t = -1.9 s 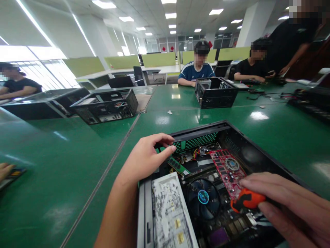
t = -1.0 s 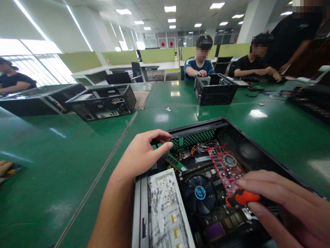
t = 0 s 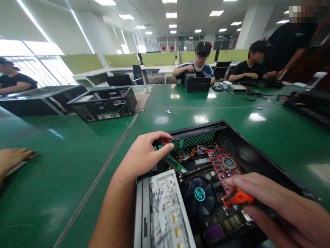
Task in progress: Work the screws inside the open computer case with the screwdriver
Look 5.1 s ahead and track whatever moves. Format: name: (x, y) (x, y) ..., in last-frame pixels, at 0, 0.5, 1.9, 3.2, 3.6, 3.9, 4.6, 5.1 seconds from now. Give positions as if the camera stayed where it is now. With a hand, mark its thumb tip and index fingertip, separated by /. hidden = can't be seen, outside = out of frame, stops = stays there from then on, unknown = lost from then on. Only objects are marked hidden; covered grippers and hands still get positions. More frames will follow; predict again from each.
orange and black screwdriver: (238, 198) (209, 211) (204, 220) (194, 165) (193, 169) (223, 177) (247, 193) (247, 194)
left hand: (173, 145)/(173, 142) (174, 146)/(173, 143) (182, 169)/(175, 175) (175, 162)/(167, 172) stops
right hand: (251, 211)/(236, 187) (224, 219)/(203, 206) (213, 225)/(198, 214) (200, 167)/(183, 161) (193, 175)/(185, 166) (233, 185)/(215, 165) (260, 202)/(244, 183) (261, 203)/(244, 183)

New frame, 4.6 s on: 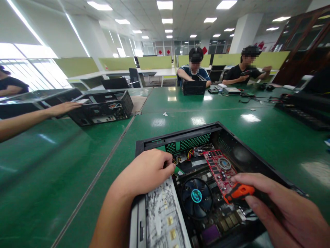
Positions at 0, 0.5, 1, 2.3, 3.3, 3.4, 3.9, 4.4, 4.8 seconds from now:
orange and black screwdriver: (240, 193) (241, 194) (240, 205) (211, 217) (208, 220) (208, 221) (191, 172) stops
right hand: (253, 201)/(238, 183) (253, 202)/(238, 183) (245, 209)/(238, 196) (227, 221)/(212, 207) unknown

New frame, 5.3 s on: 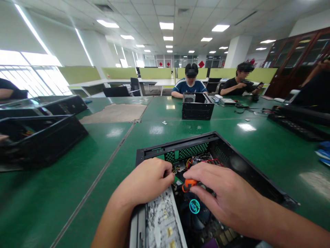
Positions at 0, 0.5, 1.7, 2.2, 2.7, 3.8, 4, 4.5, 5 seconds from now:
orange and black screwdriver: (189, 185) (187, 187) (239, 200) (235, 202) (235, 204) hidden hidden hidden (232, 208)
right hand: (195, 188)/(182, 183) (201, 188)/(179, 180) (251, 208)/(235, 189) (246, 212)/(231, 192) (247, 213)/(232, 193) unknown

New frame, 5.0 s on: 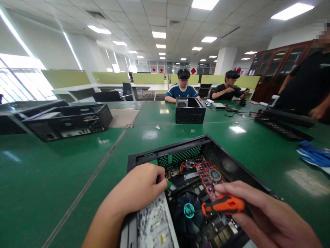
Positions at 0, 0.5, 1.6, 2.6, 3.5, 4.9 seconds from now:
orange and black screwdriver: (223, 205) (198, 217) (190, 189) (182, 183) (182, 184) hidden
right hand: (233, 211)/(223, 189) (209, 220)/(198, 211) (200, 193)/(185, 188) (188, 185)/(175, 181) (188, 186)/(175, 181) unknown

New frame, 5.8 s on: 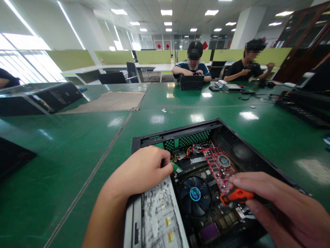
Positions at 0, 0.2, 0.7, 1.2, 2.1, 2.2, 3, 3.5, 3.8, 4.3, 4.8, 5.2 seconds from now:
orange and black screwdriver: (237, 196) (236, 199) (236, 201) (240, 212) (221, 162) (221, 161) (219, 163) (194, 175) (187, 173) (186, 173) (186, 175) (185, 176)
right hand: (249, 206)/(236, 188) (251, 207)/(236, 190) (249, 210)/(234, 193) (240, 219)/(238, 207) (226, 165)/(215, 156) (227, 165)/(216, 156) (226, 167)/(213, 157) (209, 177)/(188, 172) (198, 175)/(177, 171) (197, 175)/(177, 171) (198, 177)/(176, 171) (197, 180)/(176, 173)

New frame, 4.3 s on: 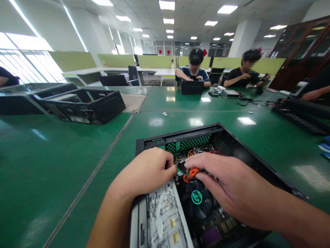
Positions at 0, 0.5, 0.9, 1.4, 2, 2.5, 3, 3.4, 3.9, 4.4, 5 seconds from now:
orange and black screwdriver: (192, 174) (192, 175) (192, 176) (192, 177) (208, 187) (212, 207) (211, 223) (211, 223) (247, 200) (244, 201) (245, 206)
right hand: (202, 176)/(183, 171) (203, 177)/(183, 171) (203, 180)/(183, 172) (202, 178)/(182, 171) (222, 193)/(203, 181) (228, 209)/(211, 203) (215, 233)/(208, 222) (228, 223)/(210, 217) (261, 212)/(247, 190) (258, 210)/(243, 191) (262, 217)/(246, 202)

